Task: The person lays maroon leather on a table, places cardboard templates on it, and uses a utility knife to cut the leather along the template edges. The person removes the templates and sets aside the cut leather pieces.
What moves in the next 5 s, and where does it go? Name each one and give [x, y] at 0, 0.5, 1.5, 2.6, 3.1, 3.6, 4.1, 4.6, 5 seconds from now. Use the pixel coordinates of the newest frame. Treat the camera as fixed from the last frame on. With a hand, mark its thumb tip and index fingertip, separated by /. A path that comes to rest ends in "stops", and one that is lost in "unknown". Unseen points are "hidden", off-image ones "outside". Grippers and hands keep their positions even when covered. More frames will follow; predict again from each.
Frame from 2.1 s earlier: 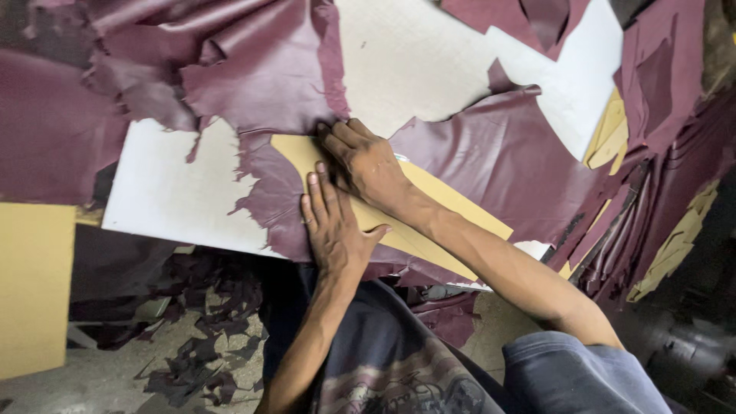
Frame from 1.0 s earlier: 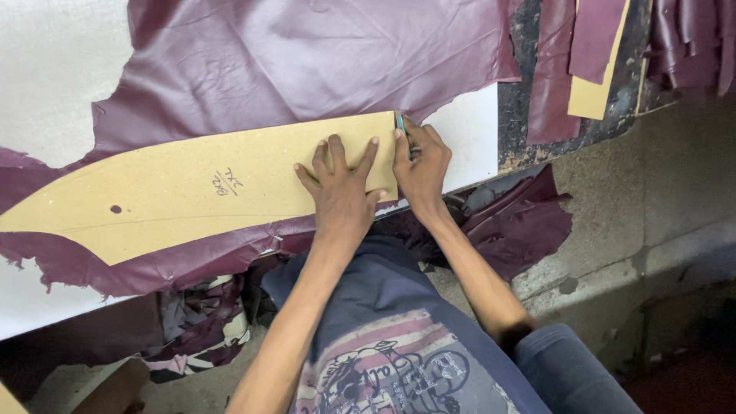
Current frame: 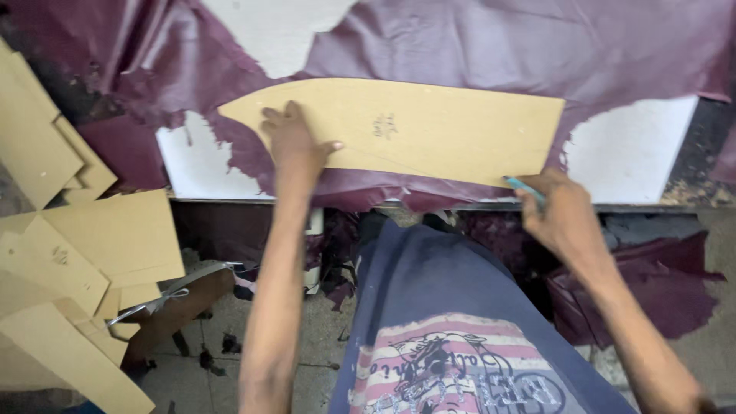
teal utility knife: [524, 189] [228, 136] hidden hidden [444, 182] [555, 190] [560, 139] [559, 129] [545, 143]
long pointed cardboard template: [397, 129] [401, 130] [355, 121] [374, 126] [383, 130] [376, 131] [282, 104] hidden hidden
long pointed maroon leather panel: hidden hidden hidden hidden hidden hidden [437, 160] [391, 132] [366, 133]
left hand: [338, 146]/[288, 108] [297, 123]/[284, 97] [301, 117]/[290, 94] [293, 115]/[292, 101] [307, 105]/[304, 93] [290, 145]/[266, 143] [109, 245]/[118, 219] [109, 249]/[113, 245] [278, 138]/[277, 123]
right hand: [525, 195]/[519, 178] [226, 135]/[221, 120] [255, 142]/[237, 116] [311, 187]/[303, 173] [410, 194]/[390, 168] [567, 194]/[559, 175] [529, 151]/[546, 140] [512, 133]/[544, 139] [505, 140]/[531, 155]

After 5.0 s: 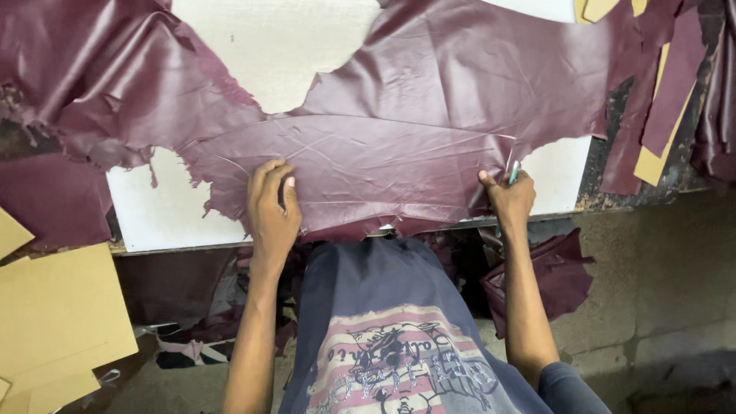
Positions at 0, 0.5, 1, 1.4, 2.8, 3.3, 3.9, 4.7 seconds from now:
teal utility knife: [513, 174] [533, 166] [483, 61] [518, 110] hidden hidden [414, 68] [366, 103]
long pointed maroon leather panel: [362, 170] [389, 160] [408, 94] [404, 116] [394, 161] [367, 175] [340, 184] [340, 184]
small maroon leather piece: hidden hidden hidden hidden hidden hidden [432, 6] [265, 89]
left hand: [289, 179]/[288, 164] [330, 172]/[318, 137] [352, 165]/[337, 141] [319, 131]/[314, 121] [305, 180]/[272, 163] [249, 177]/[242, 181] [241, 203]/[247, 188] [178, 99]/[190, 98]
right hand: [481, 172]/[502, 184] [526, 150]/[532, 172] [479, 27]/[487, 14] [496, 100]/[495, 100] unknown

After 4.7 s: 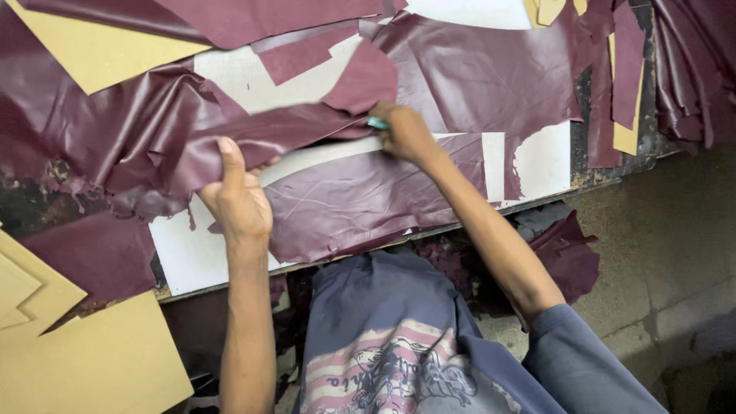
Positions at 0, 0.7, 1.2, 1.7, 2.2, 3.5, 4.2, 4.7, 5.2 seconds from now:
teal utility knife: [377, 123] [508, 179] [497, 164] [498, 163] [582, 141] [448, 199] [415, 182] [416, 214] [285, 165]
ragged maroon leather hide: [477, 75] [477, 75] [477, 75] [477, 75] [477, 75] [477, 75] [448, 99] [432, 101] [402, 111]
long pointed maroon leather panel: [368, 201] [373, 192] [379, 195] [430, 175] [517, 132] hidden hidden hidden hidden
ragged maroon leather strip: hidden hidden hidden hidden hidden [371, 233] [390, 204] [379, 213] [349, 227]
left hand: [228, 143]/[235, 141] [271, 226]/[249, 226] [290, 207]/[274, 196] [395, 176]/[375, 165] [468, 128]/[460, 132] [296, 234]/[288, 232] [358, 214]/[334, 202] [322, 222]/[303, 216] [284, 237]/[283, 246]
right hand: [378, 131]/[368, 115] [489, 174]/[499, 168] [470, 167]/[487, 172] [478, 163]/[483, 157] [563, 131]/[560, 136] [455, 204]/[454, 198] [425, 185]/[417, 169] [423, 220]/[417, 213] [276, 205]/[247, 198]

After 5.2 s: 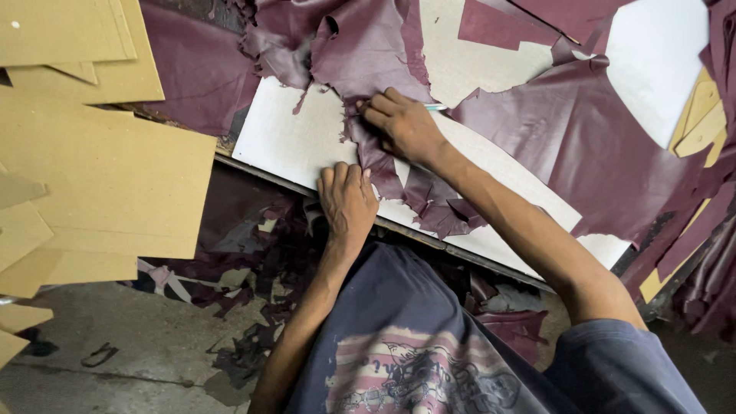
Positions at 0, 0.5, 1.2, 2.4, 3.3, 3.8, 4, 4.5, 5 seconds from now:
teal utility knife: [423, 107] [423, 155] [422, 211] [548, 251] [635, 217] [625, 220] [625, 221] [654, 242] [531, 233]
ragged maroon leather hide: [563, 138] [584, 135] [608, 140] [539, 156] [532, 187] [529, 196] [539, 192] [523, 181] [519, 187]
ragged maroon leather strip: [425, 201] [446, 207] [409, 178] hidden hidden hidden hidden hidden hidden
left hand: [370, 170]/[361, 177] [364, 202]/[355, 211] [377, 110]/[366, 111] [427, 98]/[413, 92] [397, 158]/[389, 156] [504, 157]/[515, 125] [493, 129]/[501, 93] [563, 235]/[585, 211] [454, 42]/[448, 6]
right hand: [383, 135]/[366, 111] [492, 216]/[486, 202] [417, 215]/[424, 200] [542, 247]/[548, 247] [624, 205]/[637, 208] [622, 210]/[618, 224] [625, 208]/[623, 223] [651, 233]/[649, 228] [529, 220]/[509, 227]

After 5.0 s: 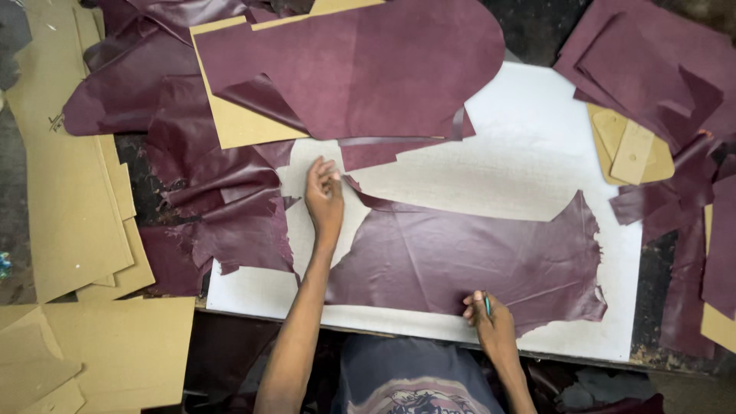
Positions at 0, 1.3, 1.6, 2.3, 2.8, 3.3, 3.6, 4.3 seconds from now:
teal utility knife: [488, 306] [481, 50] outside [672, 347] [560, 381] [611, 372] [681, 378] outside
short curved cardboard template: hidden [298, 14] outside [620, 225] [636, 275] [559, 267] [655, 321] outside
ragged maroon leather hide: [466, 262] [434, 259] [434, 259] [434, 259] [434, 259] [434, 259] [434, 259] [471, 263]
stack of large maroon leather panels: [351, 71] [187, 12] [160, 16] hidden hidden hidden hidden hidden
left hand: [338, 178]/[324, 159] [163, 65]/[167, 51] [154, 58]/[157, 43] [344, 127]/[345, 126] [540, 321]/[551, 312] [530, 315]/[537, 305] [552, 353]/[546, 317] [553, 277]/[542, 241]
right hand: [477, 293]/[467, 304] [462, 37]/[463, 43] outside [676, 311]/[692, 313] [561, 349]/[554, 356] [619, 340]/[581, 331] outside/[678, 335] outside

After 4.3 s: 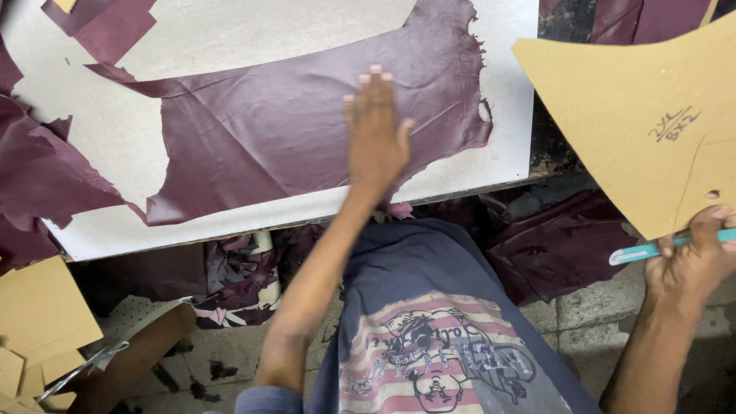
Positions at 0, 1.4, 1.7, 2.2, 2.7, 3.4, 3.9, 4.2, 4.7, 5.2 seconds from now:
teal utility knife: [669, 246] [303, 149] [236, 163] [245, 154] [344, 174] [322, 196] [324, 198] [311, 157] [159, 102] [315, 93]
short curved cardboard template: [644, 127] [140, 179] [132, 172] [165, 155] [176, 171] [192, 164] [205, 160] [191, 164] [206, 159] [219, 150]
ragged maroon leather hide: [316, 127] [286, 120] [287, 124] [308, 118] [323, 113] [329, 117] [336, 107] [331, 102] stops
left hand: [411, 114]/[382, 69] [151, 203]/[129, 202] [149, 198]/[143, 206] [138, 192]/[136, 204] [167, 230]/[156, 221] [170, 224]/[149, 215] [170, 223]/[150, 215] [183, 213]/[145, 195] [251, 193]/[200, 149] [262, 193]/[210, 149]
right hand: [713, 192]/[703, 193] [278, 133]/[287, 127] [244, 156]/[210, 125] [259, 154]/[222, 118] [320, 162]/[328, 143] [298, 190]/[304, 163] [294, 194]/[308, 167] [305, 163]/[309, 150] [165, 105]/[143, 89] [302, 103]/[275, 84]

